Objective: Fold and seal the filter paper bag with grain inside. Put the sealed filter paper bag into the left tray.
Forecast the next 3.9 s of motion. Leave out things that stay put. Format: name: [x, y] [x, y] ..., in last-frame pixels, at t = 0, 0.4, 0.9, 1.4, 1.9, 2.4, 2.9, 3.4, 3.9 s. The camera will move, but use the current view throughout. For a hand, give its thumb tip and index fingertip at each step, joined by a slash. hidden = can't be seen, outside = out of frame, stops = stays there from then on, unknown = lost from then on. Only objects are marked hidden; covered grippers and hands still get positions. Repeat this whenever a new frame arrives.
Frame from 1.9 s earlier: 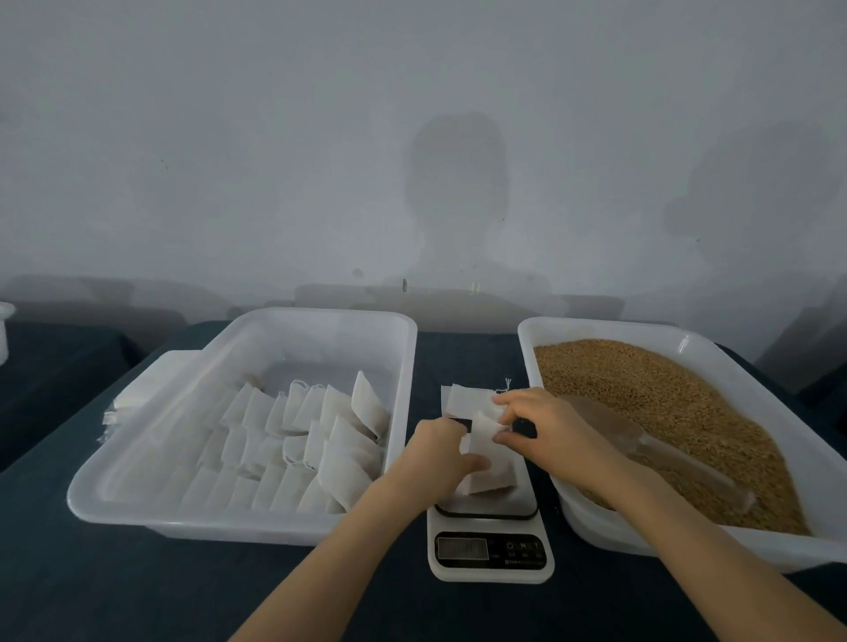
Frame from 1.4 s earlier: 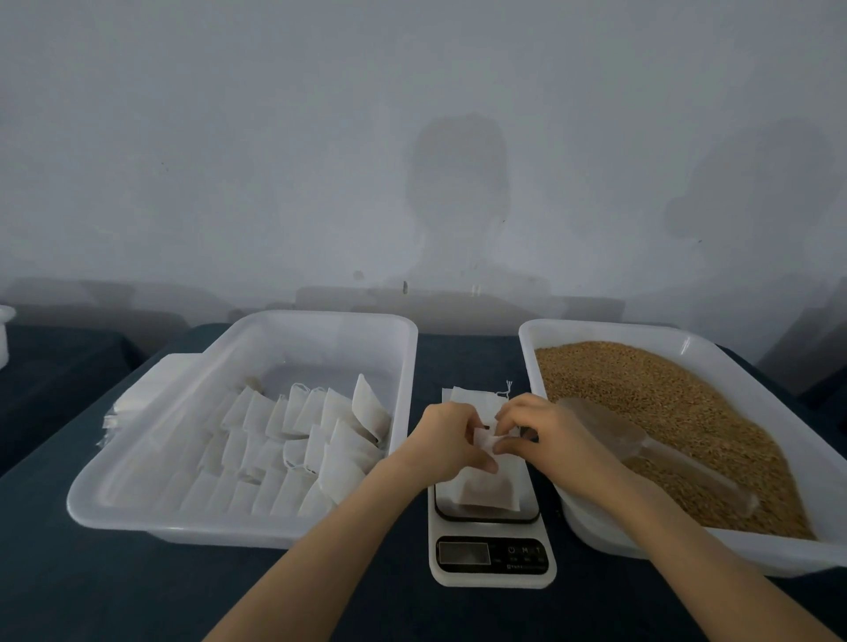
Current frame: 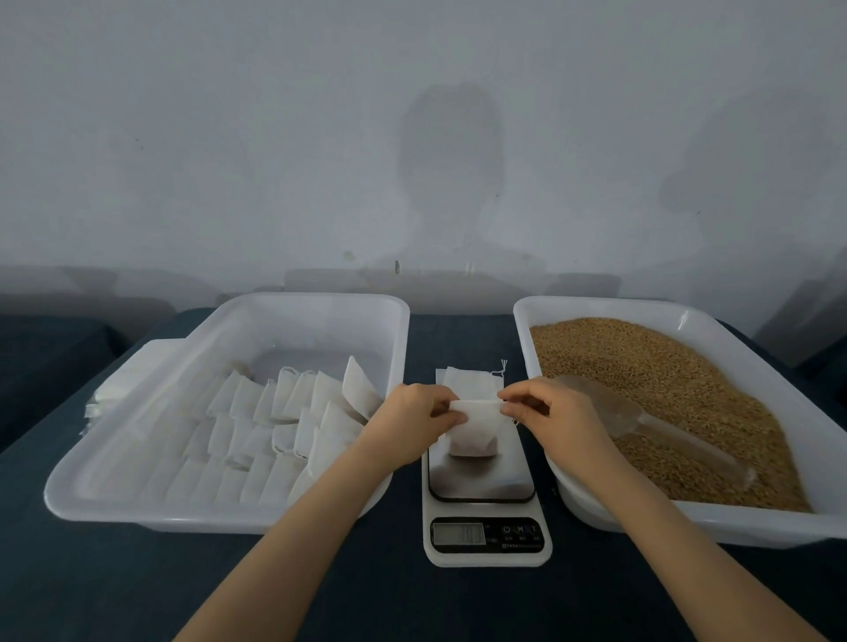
white filter paper bag: [474, 429] [474, 428] [474, 428] [475, 429] [476, 436] [313, 305] [248, 360] [249, 364] [251, 369]
left hand: [462, 408]/[458, 410] [462, 409]/[459, 408] [462, 408]/[460, 407] [463, 408]/[458, 408] [477, 426]/[466, 428] [294, 306]/[293, 316] [226, 356]/[227, 355] [374, 303]/[377, 295] [469, 397]/[464, 389]
right hand: [503, 406]/[498, 395] [503, 406]/[497, 395] [505, 405]/[498, 394] [504, 406]/[497, 395] [500, 409]/[492, 407] [523, 388]/[509, 377] [528, 383]/[509, 372] [561, 371]/[545, 361] [576, 372]/[560, 361]

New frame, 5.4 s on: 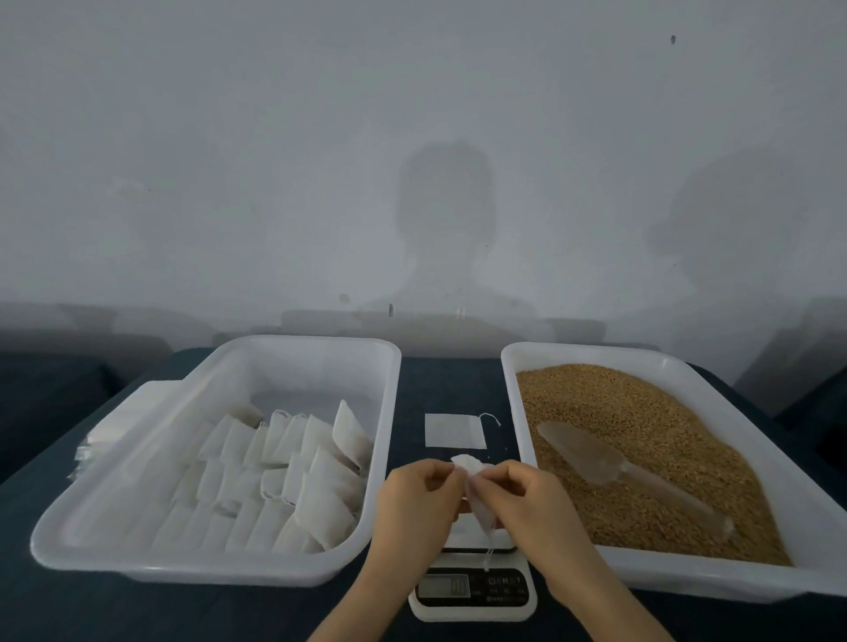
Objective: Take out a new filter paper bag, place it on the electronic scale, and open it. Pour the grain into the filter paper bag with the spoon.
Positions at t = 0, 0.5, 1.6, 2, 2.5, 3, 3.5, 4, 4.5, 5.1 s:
white filter paper bag: [470, 484] [478, 483] [476, 471] [466, 477] [461, 476] [462, 478] [459, 479] stops
clear plastic scoop: [618, 469] [618, 469] [618, 469] [616, 467] [664, 449] [616, 448] [621, 450] [597, 442] [561, 458] [552, 453]
left hand: [459, 465]/[468, 470] [474, 470]/[472, 456] [497, 484]/[486, 431] [484, 491]/[476, 432] [481, 490]/[473, 428] [482, 492]/[472, 430] [480, 491]/[474, 429] [482, 495]/[477, 432] [482, 491]/[471, 431] [484, 500]/[478, 435]
right hand: [467, 472]/[466, 483] [481, 474]/[465, 467] [503, 446]/[494, 434] [633, 492]/[641, 479] [686, 454]/[683, 443] [627, 455]/[618, 437] [657, 474]/[643, 455] [640, 465]/[619, 433] [608, 468]/[582, 437] [584, 442]/[564, 440]

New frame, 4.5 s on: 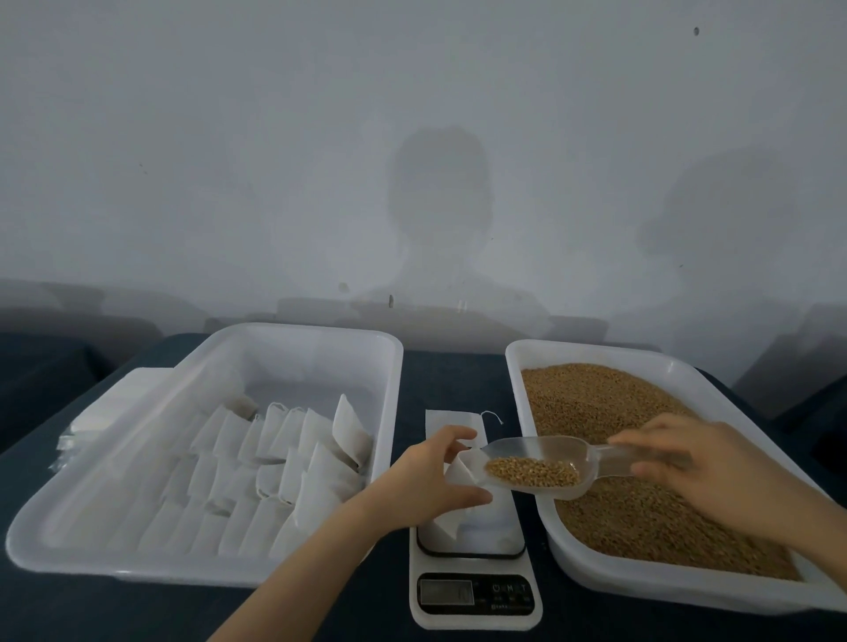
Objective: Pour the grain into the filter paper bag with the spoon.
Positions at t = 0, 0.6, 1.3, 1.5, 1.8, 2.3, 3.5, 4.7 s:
clear plastic scoop: [576, 465] [566, 459] [526, 428] [518, 423] [510, 421] [655, 425] [640, 476] [549, 431]
right hand: [626, 476]/[601, 444] [602, 450]/[581, 447] [536, 381]/[548, 397] [539, 365]/[537, 382] [549, 368]/[518, 379] [690, 418]/[659, 391] [686, 484]/[667, 460] [583, 404]/[556, 386]

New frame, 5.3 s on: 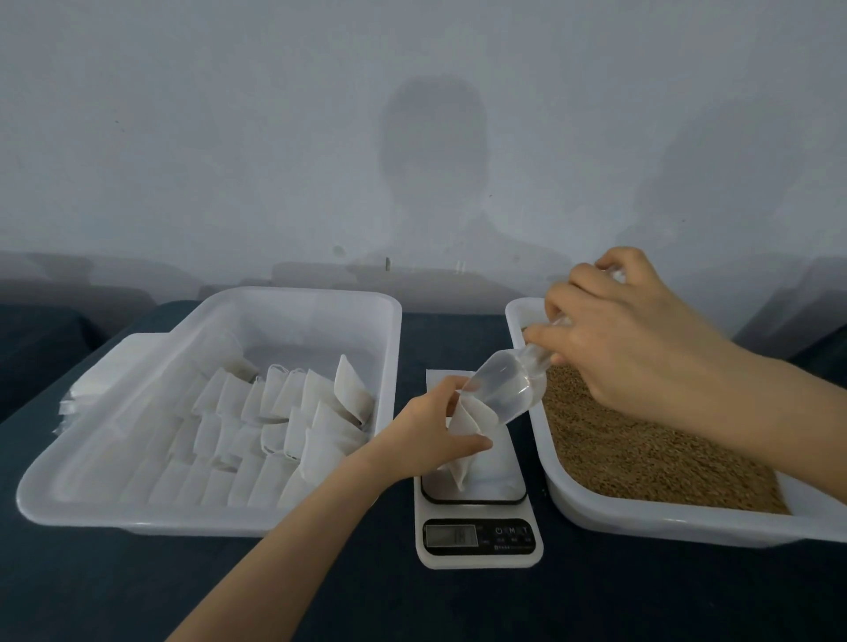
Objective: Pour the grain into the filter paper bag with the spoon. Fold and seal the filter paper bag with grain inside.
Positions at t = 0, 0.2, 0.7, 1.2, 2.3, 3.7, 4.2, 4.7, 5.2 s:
clear plastic scoop: [521, 372] [521, 372] [530, 371] [645, 378] [659, 405] [585, 403] [627, 407] [635, 411] [635, 411]
left hand: [490, 439]/[476, 382] [489, 438]/[475, 381] [487, 440]/[476, 381] [487, 441]/[477, 384] [486, 440]/[479, 385] [487, 434]/[479, 388] [487, 406]/[472, 410] [463, 410]/[469, 406] [465, 408]/[458, 409]
right hand: [589, 343]/[557, 344] [600, 340]/[560, 339] [603, 348]/[565, 331] [689, 384]/[659, 359] [706, 416]/[689, 391] [628, 410]/[610, 385] [654, 408]/[649, 402] [470, 428]/[458, 403] [474, 416]/[479, 413]

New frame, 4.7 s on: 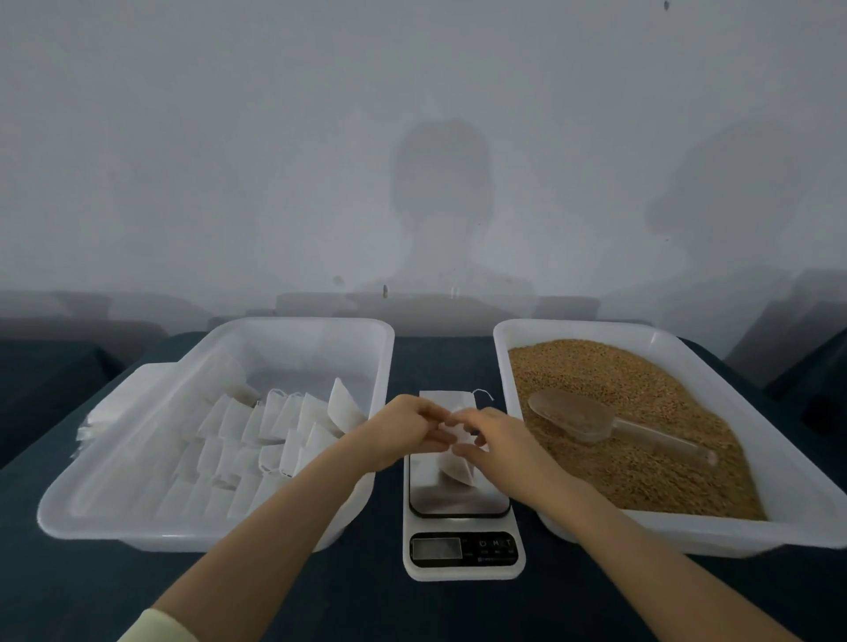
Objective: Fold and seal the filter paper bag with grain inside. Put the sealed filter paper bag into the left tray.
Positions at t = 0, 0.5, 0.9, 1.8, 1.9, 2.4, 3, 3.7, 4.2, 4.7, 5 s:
white filter paper bag: [457, 458] [450, 443] [441, 439] [451, 447] [452, 447] [452, 447] [451, 447] [449, 451] [457, 426] [445, 433] [296, 339]
left hand: [447, 426]/[453, 423] [447, 425]/[440, 425] [433, 409]/[430, 416] [430, 423]/[430, 419] [430, 423]/[430, 419] [430, 422]/[430, 418] [431, 427]/[430, 421] [441, 430]/[424, 431] [462, 441]/[452, 422] [441, 399]/[440, 404] [288, 327]/[284, 337]
right hand: [451, 443]/[440, 420] [456, 432]/[461, 429] [457, 429]/[451, 400] [477, 429]/[470, 412] [478, 428]/[471, 413] [478, 428]/[471, 414] [477, 428]/[470, 414] [473, 429]/[470, 432] [477, 393]/[469, 397] [487, 395]/[475, 388] [536, 419]/[518, 410]

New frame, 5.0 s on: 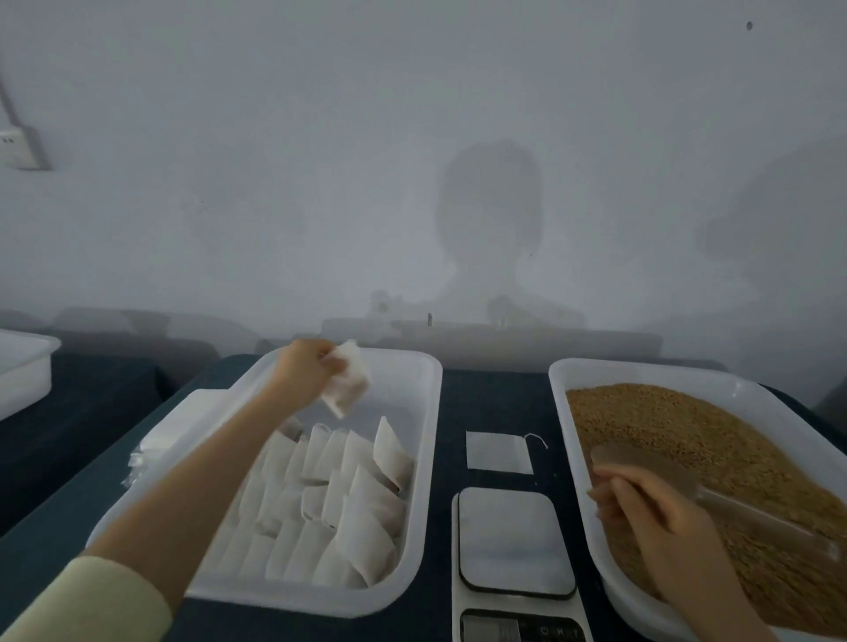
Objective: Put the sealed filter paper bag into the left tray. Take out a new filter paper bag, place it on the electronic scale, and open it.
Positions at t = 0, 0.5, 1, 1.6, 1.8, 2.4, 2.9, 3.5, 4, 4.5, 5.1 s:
white filter paper bag: [345, 379] [297, 411] [284, 412] stops
white filter paper bag: [499, 453] [499, 453] [499, 453] [498, 443] [499, 445] [532, 427] [530, 527] [538, 495] [537, 517] [540, 509] [543, 504]
left hand: [337, 362]/[333, 373] [286, 408]/[279, 401] [385, 345]/[386, 332] [502, 472]/[503, 461] [506, 464]/[503, 457] [506, 408]/[519, 424] [506, 477]/[516, 487] [528, 497]/[527, 508] [516, 495]/[514, 504] [575, 572]/[557, 503] [559, 528]/[552, 482]
right hand: [611, 488]/[591, 477] [616, 497]/[593, 484] [623, 495]/[600, 484] [625, 494]/[604, 485] [627, 495]/[604, 486] [581, 448]/[572, 432] [539, 471]/[535, 490] [517, 488]/[525, 490] [539, 502]/[545, 502] [544, 502]/[536, 518] [588, 473]/[572, 461]

